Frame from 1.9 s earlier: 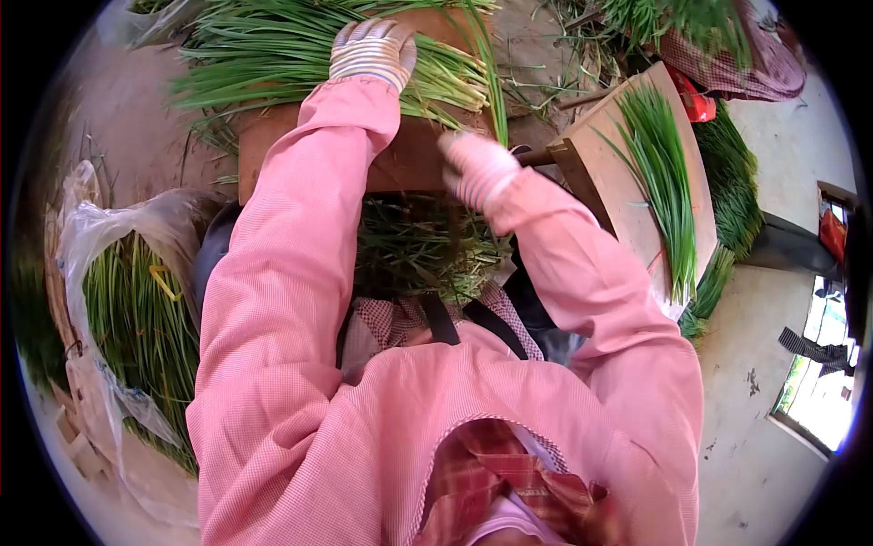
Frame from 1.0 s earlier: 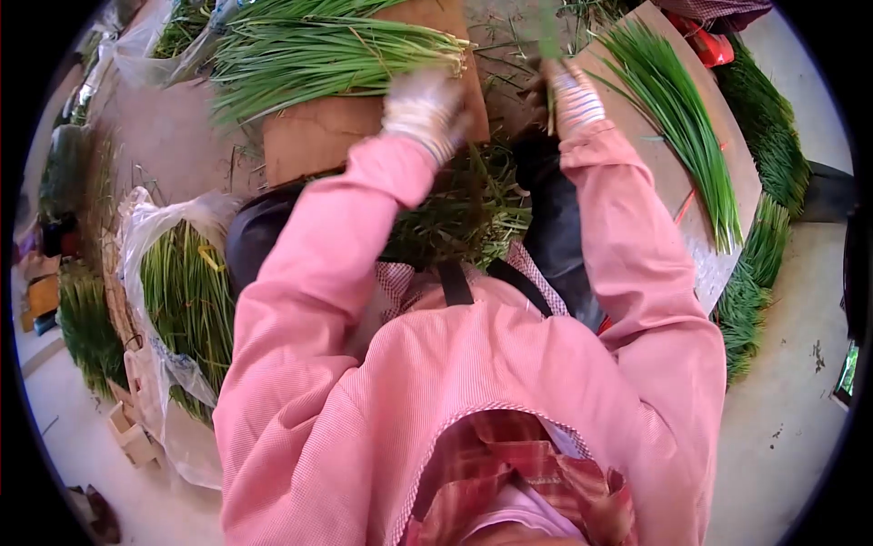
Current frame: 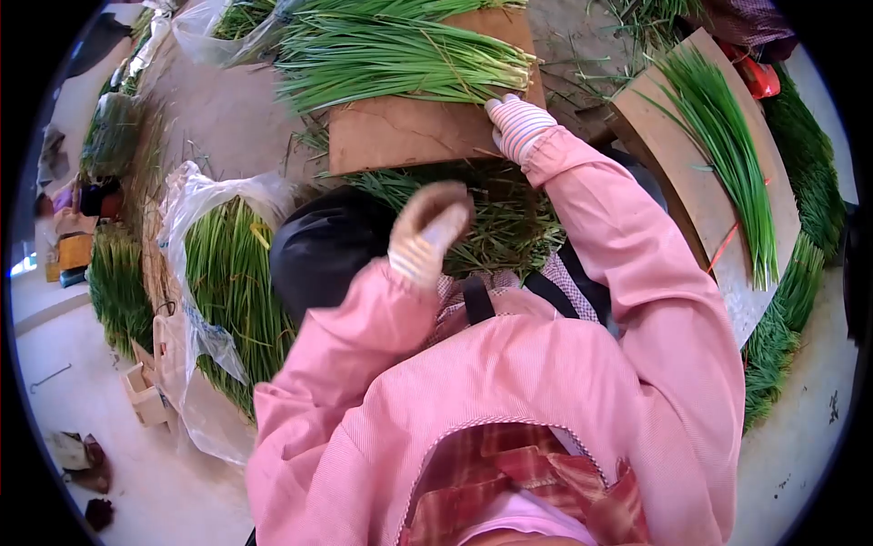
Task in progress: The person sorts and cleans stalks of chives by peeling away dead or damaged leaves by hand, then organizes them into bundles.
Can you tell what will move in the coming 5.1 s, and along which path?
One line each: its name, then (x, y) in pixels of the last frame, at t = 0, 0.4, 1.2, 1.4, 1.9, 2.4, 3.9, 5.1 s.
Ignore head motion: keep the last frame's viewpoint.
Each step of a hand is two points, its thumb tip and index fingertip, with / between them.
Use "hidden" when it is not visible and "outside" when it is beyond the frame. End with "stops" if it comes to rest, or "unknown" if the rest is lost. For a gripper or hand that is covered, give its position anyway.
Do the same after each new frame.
bunch of green chives: hidden hidden (469, 34) (385, 135) (365, 177) (337, 158) (392, 140) (328, 151)
left hand: (463, 216)/(457, 191) (484, 99)/(492, 75) (477, 156)/(474, 137) (467, 147)/(478, 138) (415, 170)/(432, 161) (330, 139)/(339, 133) (457, 169)/(458, 172) (373, 150)/(375, 151)
right hand: (498, 128)/(495, 111) (537, 239)/(536, 225) (505, 67)/(506, 83) (477, 167)/(472, 185) (454, 177)/(449, 172) (528, 240)/(525, 227) (473, 200)/(474, 188) (516, 236)/(527, 212)

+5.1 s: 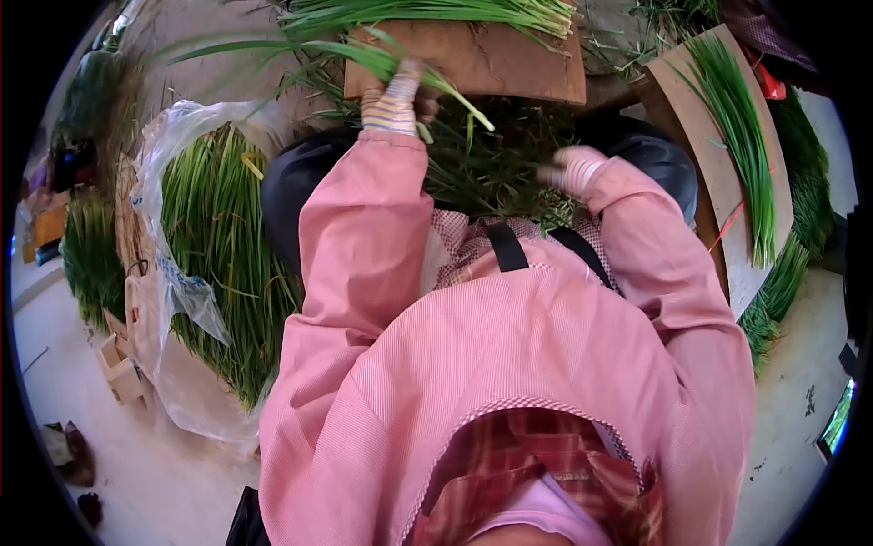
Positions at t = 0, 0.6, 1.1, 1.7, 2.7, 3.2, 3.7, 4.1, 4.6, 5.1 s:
bunch of green chives: (362, 57) (364, 61) (296, 70) (320, 71) (405, 73) (426, 73) (382, 64) (294, 84) (396, 56) (411, 78)
loose pile of untrimmed chives: (436, 11) (436, 11) (436, 11) outside (488, 27) stops
left hand: (418, 61)/(416, 65) (412, 57)/(417, 62) (325, 58)/(338, 46) (363, 48)/(373, 48) (450, 79)/(453, 77) (466, 94)/(465, 86) (437, 72)/(432, 67) (346, 41)/(343, 37) (443, 81)/(436, 76) (473, 100)/(477, 95)
right hand: (543, 180)/(553, 159) (542, 157)/(541, 146) (552, 29)/(557, 5) outside/(571, 16) (514, 153)/(507, 124) (487, 113)/(483, 102) (505, 91)/(499, 94) (558, 200)/(561, 187) (506, 100)/(489, 116) (507, 133)/(501, 143)

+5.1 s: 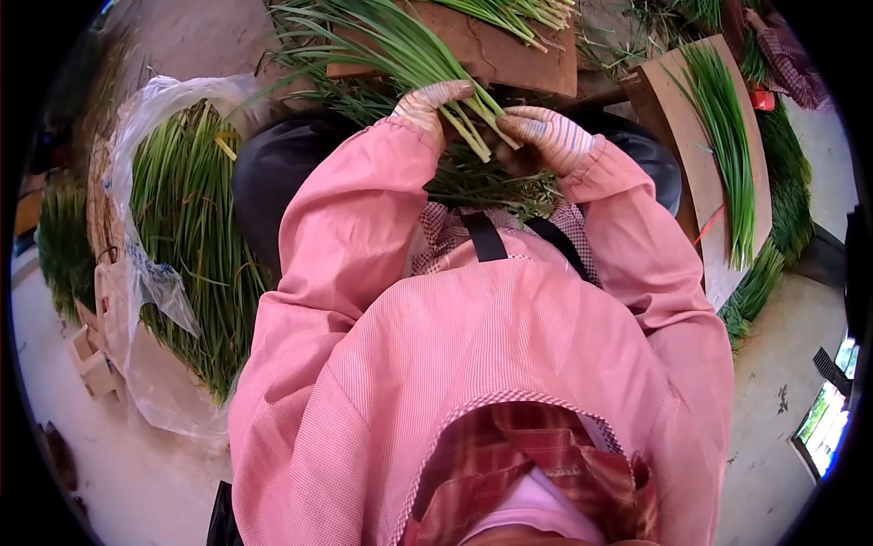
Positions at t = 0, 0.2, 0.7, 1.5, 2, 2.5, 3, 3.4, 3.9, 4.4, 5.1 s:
bunch of green chives: (402, 57) (403, 51) (391, 54) (409, 54) (324, 43) (393, 44) (303, 35) (316, 45) (372, 56) (285, 46) (372, 59)
left hand: (465, 85)/(469, 80) (473, 90)/(470, 82) (452, 68)/(449, 65) (445, 48)/(459, 45) (398, 36)/(391, 30) (438, 76)/(449, 63) (408, 27)/(399, 20) (381, 35)/(386, 34) (445, 77)/(458, 70) (375, 29)/(375, 24) (443, 82)/(437, 93)
right hand: (498, 120)/(490, 130) (495, 114)/(497, 93) (477, 76)/(473, 65) (476, 72)/(475, 71) (517, 71)/(506, 75) (464, 110)/(473, 93) (513, 56)/(516, 44) (561, 16)/(563, 20) (494, 123)/(491, 120) (520, 22)/(528, 15) (518, 122)/(512, 126)

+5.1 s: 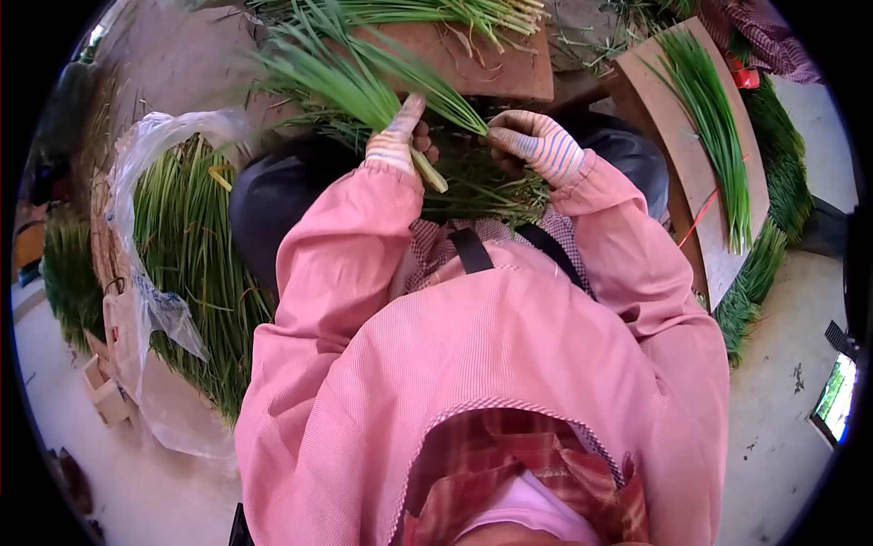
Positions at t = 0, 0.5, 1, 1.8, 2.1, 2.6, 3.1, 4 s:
bunch of green chives: (348, 85) (349, 81) (268, 85) (334, 54) (349, 55) (291, 71) (186, 122) (251, 78)
loose pile of untrimmed chives: (430, 11) (430, 11) (430, 11) (430, 11) (430, 11) (430, 11) (430, 11) outside
left hand: (417, 100)/(414, 111) (424, 93)/(417, 105) (363, 71)/(362, 82) (416, 82)/(412, 82) (421, 83)/(408, 75) (351, 61)/(351, 56) (243, 97)/(241, 82) (320, 58)/(319, 41)
right hand: (493, 131)/(488, 136) (460, 125)/(458, 126) (494, 179)/(506, 170) (463, 130)/(453, 135) (452, 125)/(452, 118) (504, 13)/(511, 12) (533, 165)/(541, 155) (514, 34)/(522, 59)

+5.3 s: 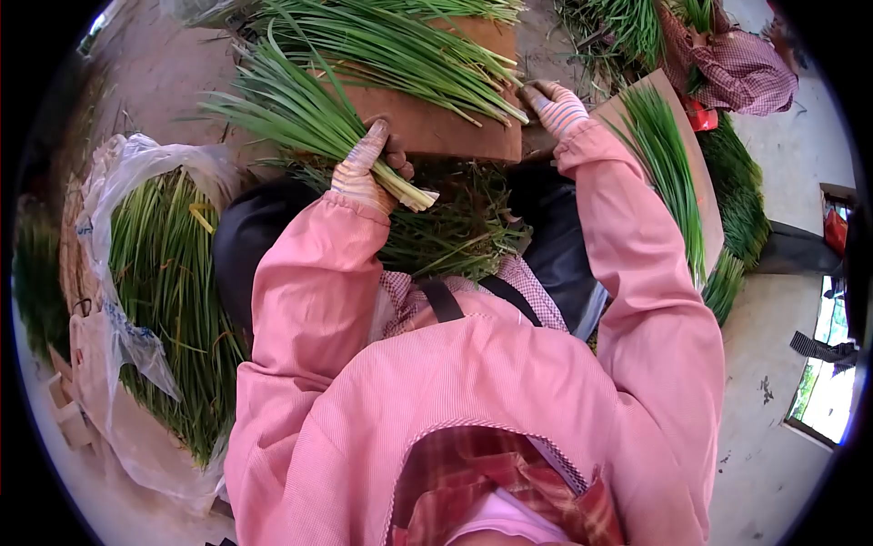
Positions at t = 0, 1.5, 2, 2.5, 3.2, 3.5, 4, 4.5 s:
bunch of green chives: (307, 116) (342, 132) (326, 115) (292, 116) (257, 121) (296, 121) (299, 123) (319, 128)
left hand: (381, 127)/(381, 119) (411, 156)/(412, 156) (386, 138)/(380, 137) (345, 117)/(350, 112) (357, 112)/(346, 113) (360, 118)/(350, 110) (376, 124)/(365, 116) (394, 139)/(395, 136)
right hand: (523, 87)/(517, 89) (498, 123)/(501, 118) (459, 179)/(454, 171) (529, 66)/(526, 57) (502, 123)/(509, 112) (505, 102)/(506, 97) (464, 117)/(477, 107) (494, 137)/(487, 149)

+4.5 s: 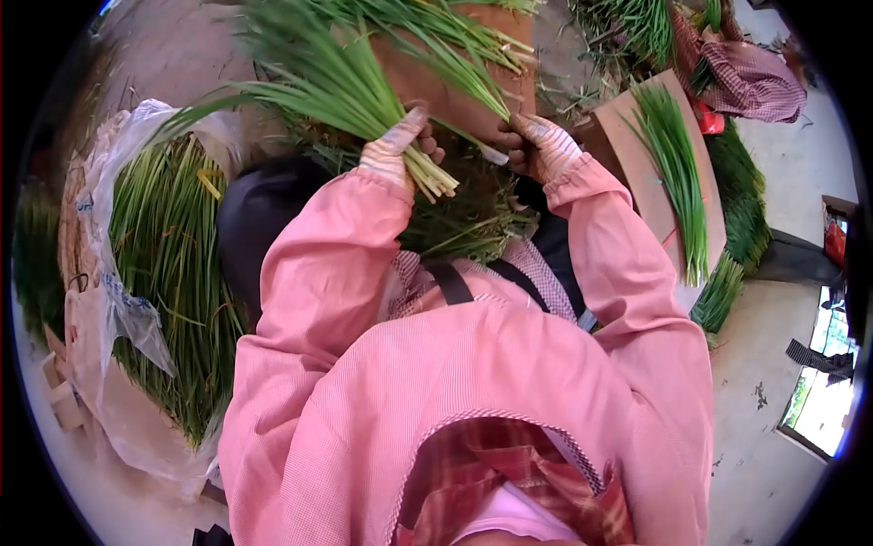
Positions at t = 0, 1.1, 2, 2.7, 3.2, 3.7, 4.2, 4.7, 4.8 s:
bunch of green chives: (341, 96) (317, 94) (272, 62) (280, 50) (268, 72) (303, 88) (319, 82) (316, 84) (321, 91)
loose pile of untrimmed chives: (436, 30) (436, 30) (436, 30) (436, 30) (436, 30) (436, 30) (436, 30) (419, 18) (426, 20)
left hand: (416, 111)/(416, 109) (393, 94)/(387, 102) (372, 79)/(361, 61) (369, 83)/(359, 57) (362, 79)/(354, 66) (393, 106)/(387, 93) (390, 94)/(391, 86) (383, 91)/(374, 86) (393, 99)/(386, 96)
right hand: (513, 117)/(505, 129) (497, 198)/(505, 187) (483, 93)/(485, 81) outside outside (555, 38)/(549, 47) (481, 100)/(480, 97) (485, 70)/(484, 73) (496, 56)/(491, 58)

